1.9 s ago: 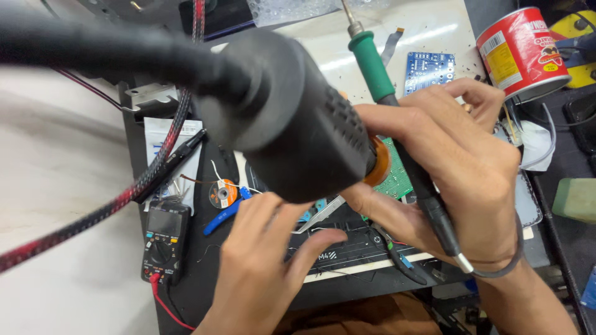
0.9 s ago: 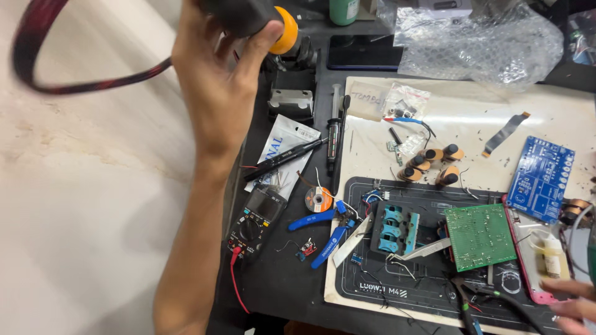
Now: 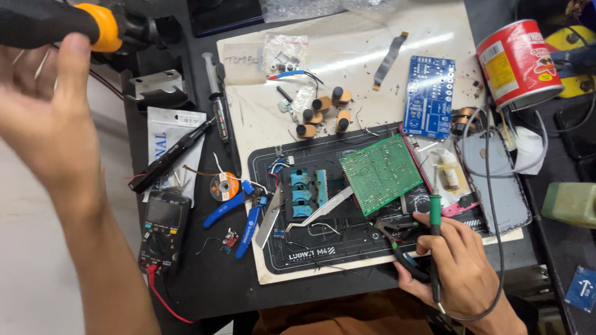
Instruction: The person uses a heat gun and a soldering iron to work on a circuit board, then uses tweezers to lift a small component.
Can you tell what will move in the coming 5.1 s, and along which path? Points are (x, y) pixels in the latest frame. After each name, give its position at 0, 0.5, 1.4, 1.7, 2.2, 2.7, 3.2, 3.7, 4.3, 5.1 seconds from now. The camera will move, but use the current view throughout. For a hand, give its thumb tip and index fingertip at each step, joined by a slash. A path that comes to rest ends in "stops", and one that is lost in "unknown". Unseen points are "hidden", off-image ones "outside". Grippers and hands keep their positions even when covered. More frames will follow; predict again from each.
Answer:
black heat gun with orange collar: (61, 25) (91, 25) stops
soldering iron with green grip: (436, 237) (461, 204) (424, 181) (421, 183) (444, 182) (420, 186) (437, 181) (422, 184) (507, 172) (457, 223)
cutting pliers with black and green handles: (400, 242) (421, 195) (390, 168) (388, 173) (399, 180) (389, 184) (396, 186) (389, 190) (456, 178) (469, 178)
silver tweezers: (326, 207) (326, 207) (340, 186) (339, 188) (340, 191) (342, 193) (341, 196) (341, 197) (340, 201) (336, 203)
left hand: (79, 57)/(41, 21) (335, 225)/(321, 195) (336, 227)/(329, 205) (338, 224)/(331, 204) (339, 226)/(332, 204) (339, 226)/(332, 204) (337, 225)/(332, 202) (337, 223)/(330, 201) (335, 224)/(330, 207) (303, 218)/(266, 183)
right hand: (405, 268)/(426, 248) (417, 236)/(446, 222) (391, 203)/(413, 192) (385, 201)/(411, 202) (398, 205)/(427, 198) (384, 203)/(411, 203) (390, 201)/(422, 195) (384, 200)/(412, 201) (442, 180)/(479, 178) (440, 210)/(454, 190)

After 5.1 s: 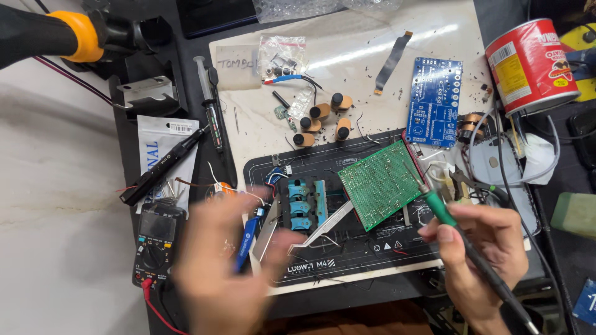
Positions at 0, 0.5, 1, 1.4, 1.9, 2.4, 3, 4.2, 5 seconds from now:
black heat gun with orange collar: (51, 35) (51, 35) (29, 23) (111, 180) (251, 151) (245, 146) (238, 148) (226, 143) (222, 142)
soldering iron with green grip: (461, 240) (449, 237) (447, 236) (454, 232) (449, 231) (436, 235) (433, 234) (431, 239) (426, 243)
left hand: (296, 240)/(256, 202) (103, 100)/(45, 81) (15, 25)/(2, 21) (161, 209)/(182, 180) (340, 181)/(293, 115) (324, 171)/(264, 102) (319, 175)/(247, 99) (305, 170)/(238, 96) (301, 170)/(237, 95)
right hand: (443, 225)/(458, 204) (428, 229)/(431, 214) (423, 229)/(425, 212) (439, 226)/(441, 212) (423, 221)/(428, 208) (411, 224)/(417, 212) (409, 223)/(414, 211) (407, 229)/(412, 214) (406, 232)/(410, 216)

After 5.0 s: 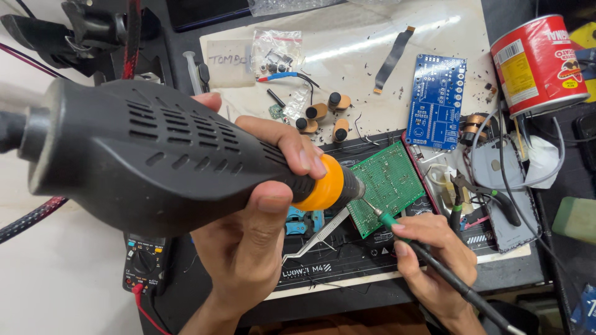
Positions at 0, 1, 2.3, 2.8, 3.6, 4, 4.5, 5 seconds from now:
black heat gun with orange collar: (186, 160) (191, 157) (202, 153) (209, 154) (200, 150) (198, 148) (200, 151) (191, 149)
left hand: (274, 187)/(216, 104) (273, 183)/(217, 103) (272, 181)/(218, 97) (279, 178)/(219, 96) (275, 180)/(217, 97) (273, 177)/(214, 96) (275, 179)/(214, 96) (266, 177)/(209, 96)

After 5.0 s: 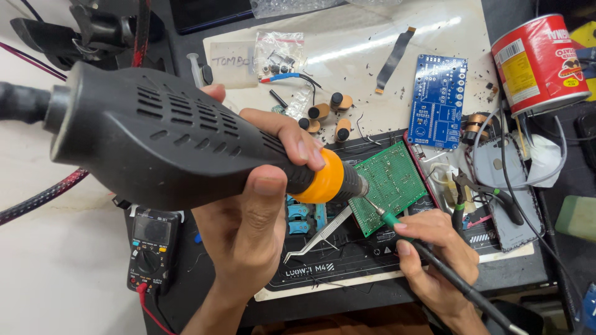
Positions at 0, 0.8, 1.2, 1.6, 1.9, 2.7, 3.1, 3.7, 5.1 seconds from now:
black heat gun with orange collar: (197, 141) (193, 142) (192, 142) (193, 141) (191, 141) (192, 142) (193, 142) (203, 141) (209, 137)

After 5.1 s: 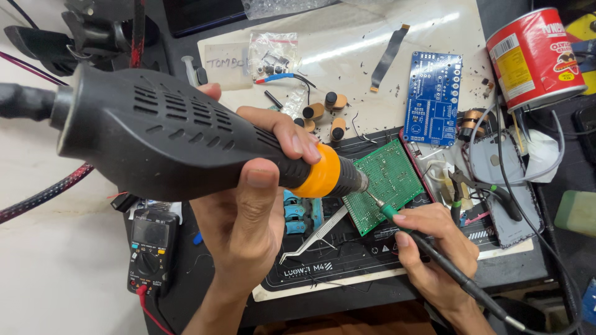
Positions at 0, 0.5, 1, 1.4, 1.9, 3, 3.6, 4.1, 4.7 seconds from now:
black heat gun with orange collar: (197, 138) (197, 136) (204, 137) (208, 137) (205, 136) (245, 141) (281, 131) (271, 146) (279, 154)
soldering iron with green grip: (422, 243) (423, 246) (424, 246) (423, 246) (423, 245) (385, 163) (384, 163) (379, 162) (381, 166)
left hand: (260, 161)/(211, 90) (258, 161)/(211, 91) (262, 161)/(217, 91) (264, 163)/(220, 90) (266, 163)/(216, 92) (319, 186)/(223, 84) (338, 243)/(263, 168) (324, 238)/(312, 217) (321, 238)/(320, 213)
right hand: (400, 229)/(405, 215) (401, 232)/(406, 217) (400, 230)/(403, 217) (401, 230)/(404, 217) (401, 229)/(405, 217) (315, 201)/(320, 121) (309, 189)/(333, 120) (313, 193)/(334, 130) (316, 197)/(337, 134)

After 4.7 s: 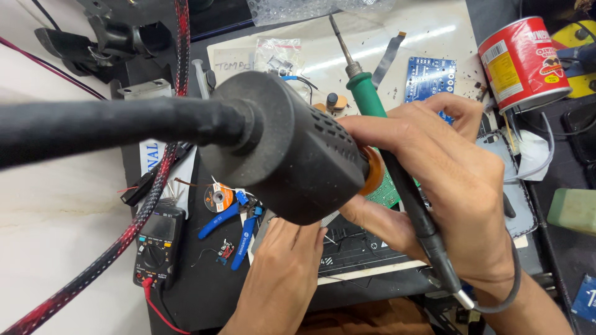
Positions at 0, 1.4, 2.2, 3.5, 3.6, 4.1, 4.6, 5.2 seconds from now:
black heat gun with orange collar: (293, 149) (309, 127) (355, 142) (350, 109) (350, 104) (336, 105) (322, 123) (323, 122)
soldering iron with green grip: (391, 160) (401, 151) (439, 194) (429, 183) (429, 182) (417, 153) (403, 151) (393, 152)
silver tweezers: (329, 219) (334, 213) (333, 210) (339, 210) (339, 210) (340, 207) stops
left hand: (324, 236)/(324, 211) (325, 235)/(318, 234) (319, 253)/(327, 241) (319, 246)/(325, 237) (312, 249)/(325, 235) (325, 235)/(323, 237) (331, 241)/(327, 241) (331, 238)/(326, 241)
right hand: (328, 190)/(350, 129) (336, 179)/(360, 124) (363, 212)/(395, 159) (343, 190)/(386, 136) (337, 188)/(377, 136) (336, 183)/(374, 130) (337, 190)/(357, 128) (330, 192)/(351, 132)

